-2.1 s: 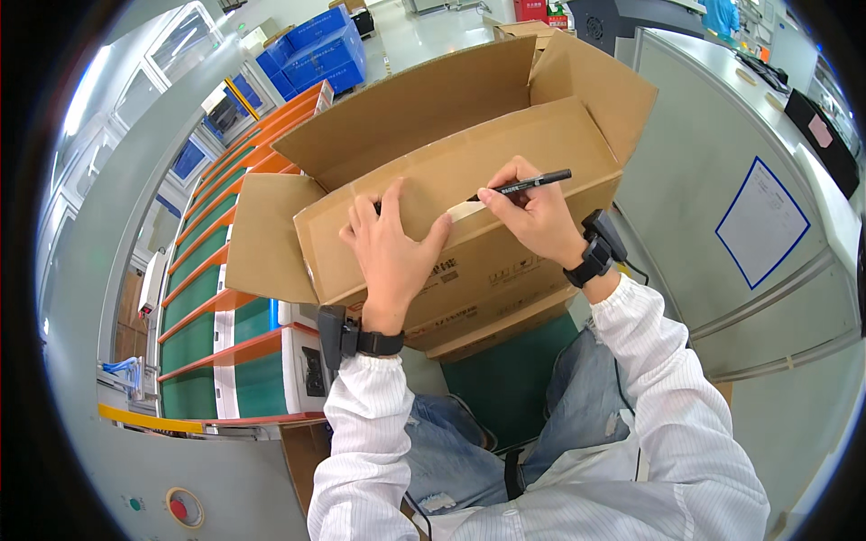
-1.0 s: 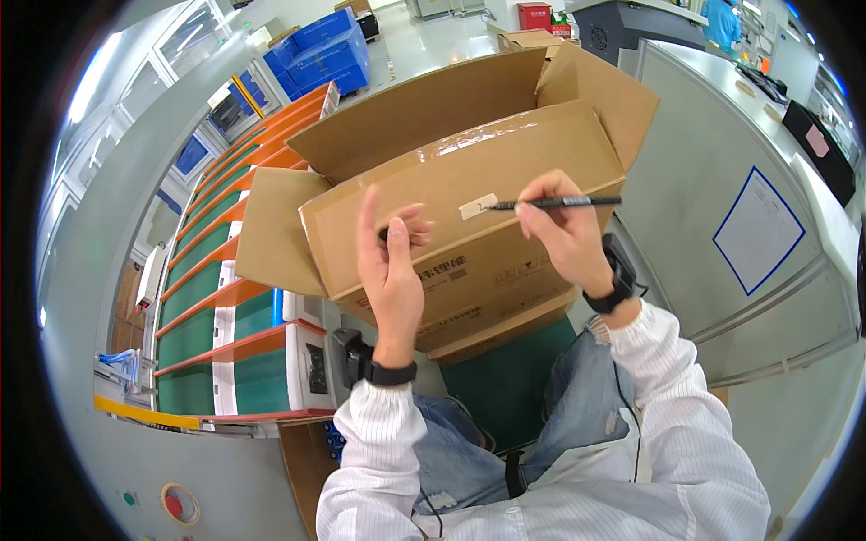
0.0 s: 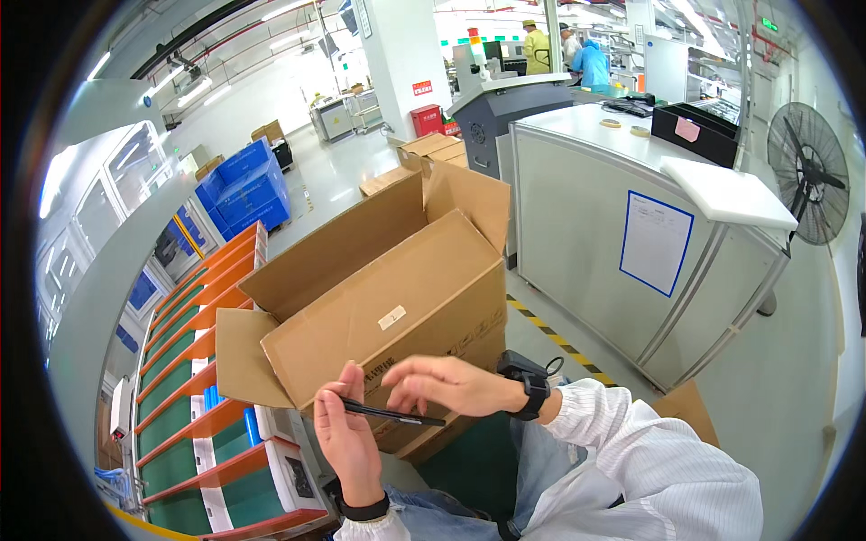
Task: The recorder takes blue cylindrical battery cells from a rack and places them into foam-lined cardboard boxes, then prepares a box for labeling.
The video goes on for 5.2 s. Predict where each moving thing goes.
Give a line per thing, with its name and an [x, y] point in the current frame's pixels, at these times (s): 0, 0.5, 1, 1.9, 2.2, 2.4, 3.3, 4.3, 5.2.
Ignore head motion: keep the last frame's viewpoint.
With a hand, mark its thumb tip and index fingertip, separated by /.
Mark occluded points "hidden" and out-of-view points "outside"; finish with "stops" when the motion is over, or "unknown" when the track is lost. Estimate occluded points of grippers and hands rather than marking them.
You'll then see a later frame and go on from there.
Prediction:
black marker pen: [390, 414] [341, 467] hidden hidden hidden hidden hidden hidden hidden
black marker cap: [346, 404] [333, 420] hidden hidden hidden hidden hidden hidden hidden
large foam-lined cardboard box: [386, 304] [386, 304] [386, 304] [386, 304] [386, 304] [375, 305] [384, 317] [383, 332] [384, 345]
left hand: [326, 393]/[346, 385] [478, 414]/[478, 407] [507, 435]/[506, 429] [479, 439]/[478, 431] [328, 389]/[288, 383] [271, 388]/[250, 381] [337, 418]/[317, 395] [318, 435]/[291, 406] [212, 402]/[206, 411]
right hand: [403, 401]/[387, 386] [334, 458]/[326, 427] unknown

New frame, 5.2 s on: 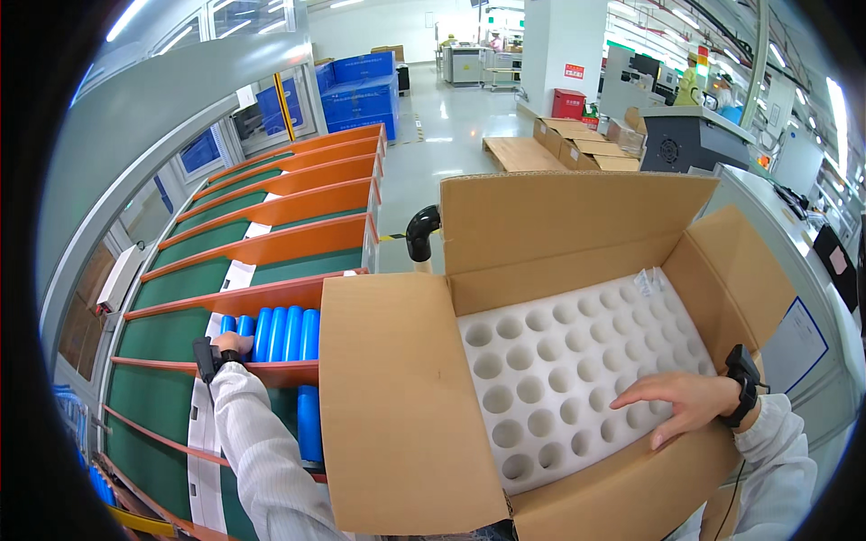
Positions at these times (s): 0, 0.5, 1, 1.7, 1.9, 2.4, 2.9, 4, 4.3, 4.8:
blue battery cell: [227, 329] [171, 290] [516, 321] [485, 317] [461, 320] [479, 333] [470, 325] stops
blue battery cell: [245, 329] [198, 254] [612, 287] [694, 334] [757, 286] [505, 308] [506, 320] stops
blue battery cell: [262, 334] [262, 334] [262, 334] [262, 334] [262, 334] [262, 334] [262, 334] [214, 304] [329, 300] [556, 303]
blue battery cell: [277, 334] [277, 334] [277, 334] [277, 334] [277, 334] [277, 334] [277, 334] [229, 318] [432, 247] [587, 295]
left hand: [249, 325]/[235, 332] [152, 263]/[186, 276] [560, 299]/[530, 318] [470, 328]/[464, 317] [452, 331]/[443, 315] [464, 321]/[457, 308] [443, 284]/[433, 252] [227, 301]/[231, 309] [318, 277]/[388, 265] [550, 334]/[524, 312]
right hand: [650, 452]/[616, 404] [632, 344]/[590, 324] [609, 255]/[579, 271] [714, 357]/[695, 319] [781, 307]/[756, 272] [530, 322]/[517, 292] [495, 316]/[475, 274] [495, 392]/[470, 314] [588, 247]/[498, 248] [581, 312]/[588, 288]

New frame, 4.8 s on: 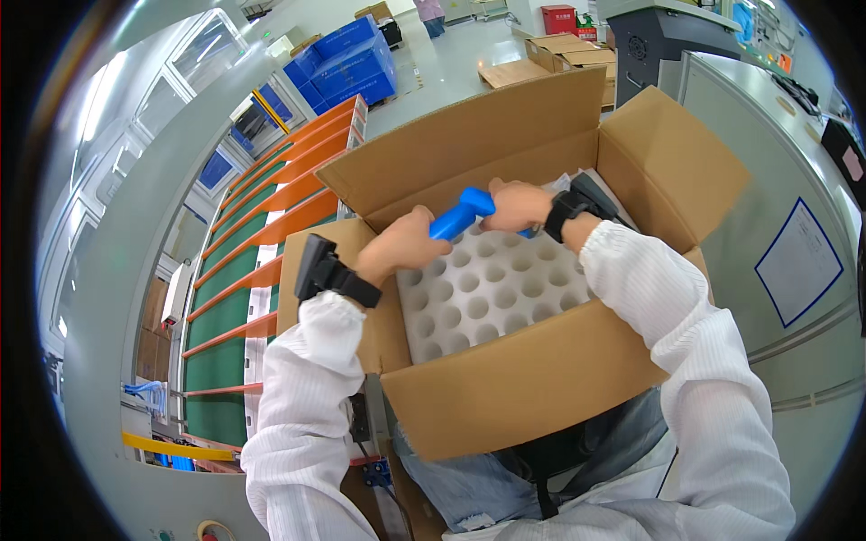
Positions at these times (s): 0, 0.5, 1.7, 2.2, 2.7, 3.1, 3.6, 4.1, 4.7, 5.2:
blue battery cell: [492, 210] [470, 217] stops
blue battery cell: hidden hidden [298, 283] [245, 277] [359, 264] [386, 268] [408, 261] [412, 270] stops
blue battery cell: hidden hidden [313, 279] [258, 277] [395, 233] [446, 264] [434, 251] [423, 268] stops
left hand: [445, 248]/[430, 234] [447, 221]/[444, 193] [316, 284]/[307, 285] [257, 257]/[259, 267] [350, 241]/[372, 238] [394, 280]/[383, 254] [399, 279]/[393, 249] [246, 228]/[244, 223] [174, 540]/outside [182, 460]/[180, 466]
right hand: [481, 226]/[497, 203] [465, 211]/[453, 188] [468, 262]/[453, 218] [437, 226]/[433, 194] [388, 265]/[383, 277] [465, 279]/[480, 263] [439, 251]/[436, 224] [434, 289]/[398, 250] [471, 286]/[423, 248] [460, 290]/[419, 250]

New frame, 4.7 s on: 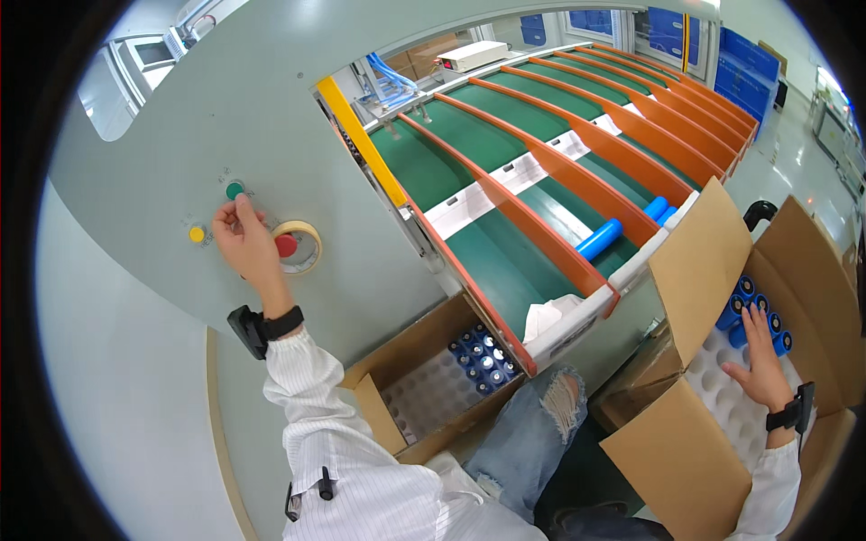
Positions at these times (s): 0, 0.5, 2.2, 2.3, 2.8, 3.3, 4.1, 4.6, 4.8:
blue battery cell: [654, 210] [654, 210] [759, 313] [745, 331] [750, 337] [761, 336] [757, 346] stops
blue battery cell: [667, 218] [667, 218] [795, 374] [772, 371] [767, 361] stops
small white packet: [803, 403] [803, 403] [803, 403] [803, 403] [799, 399] [796, 395] [771, 297] [770, 313] [758, 304]
left hand: [236, 198]/[236, 204] [378, 159]/[364, 160] [800, 337]/[783, 324] [759, 355]/[760, 320] [751, 342]/[767, 320] [774, 336]/[776, 309] [764, 295]/[760, 288] [762, 297]/[757, 290] [752, 296]/[747, 289]
right hand: [729, 373]/[745, 311] [727, 368]/[745, 310] [798, 384]/[796, 367] [769, 389]/[777, 378] [804, 345]/[811, 330] [795, 395]/[801, 389] [792, 307]/[797, 293] [773, 328]/[782, 322] [753, 326]/[762, 322]

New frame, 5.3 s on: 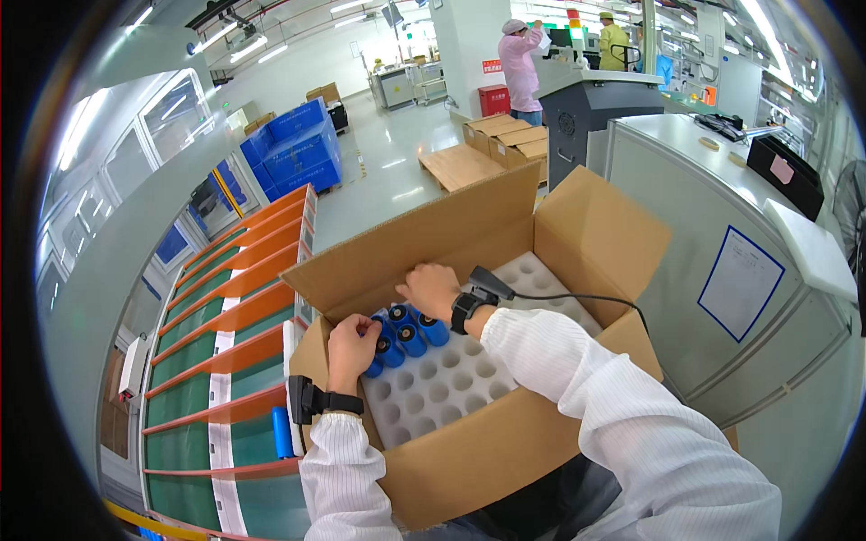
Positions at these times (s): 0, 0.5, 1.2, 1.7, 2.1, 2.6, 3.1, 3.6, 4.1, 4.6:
right hand: [401, 289]/[415, 288] [433, 317]/[438, 307] [415, 291]/[418, 290] [418, 316]/[417, 310] [420, 321]/[418, 312] [421, 323]/[422, 317] [423, 326]/[425, 319] [427, 330]/[426, 322] stops

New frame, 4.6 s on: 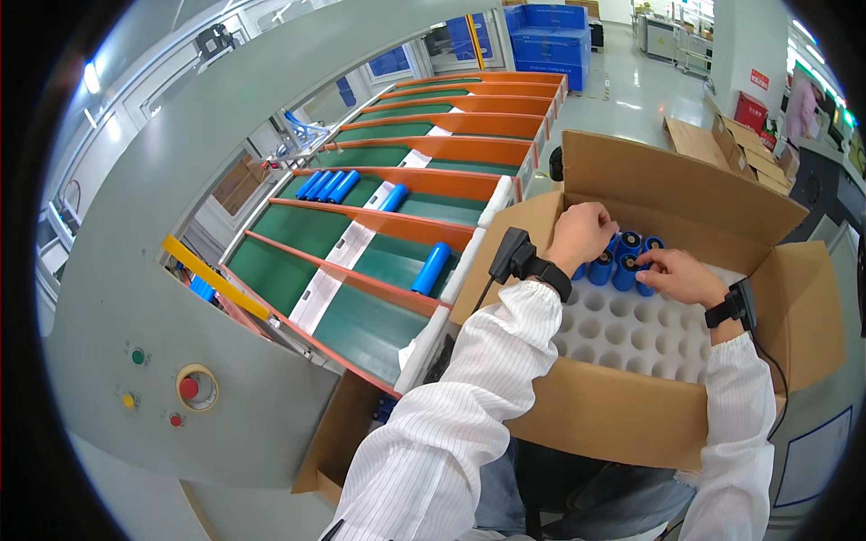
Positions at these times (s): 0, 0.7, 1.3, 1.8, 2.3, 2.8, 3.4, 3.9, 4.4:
blue battery cell: [430, 269] [450, 259] [308, 418] [380, 453] [390, 438] [390, 438] hidden hidden hidden
blue battery cell: hidden hidden hidden hidden hidden [398, 208] [443, 201] [397, 165] [582, 276]
blue battery cell: hidden hidden hidden hidden hidden [450, 205] [450, 205] [411, 178] [615, 260]
left hand: [613, 227]/[603, 227] [452, 278]/[434, 262] [327, 442]/[330, 422] [419, 463]/[413, 461] [425, 455]/[418, 453] [353, 422]/[352, 422] [450, 216]/[443, 208] [404, 163]/[402, 169] [591, 267]/[594, 263]
right hand: [641, 277]/[642, 269] [647, 279]/[645, 272] [676, 257]/[668, 249] [696, 248]/[690, 242] [687, 257]/[681, 248] [665, 279]/[659, 267] [649, 294]/[648, 279] [639, 265]/[637, 254] [611, 306]/[600, 249]

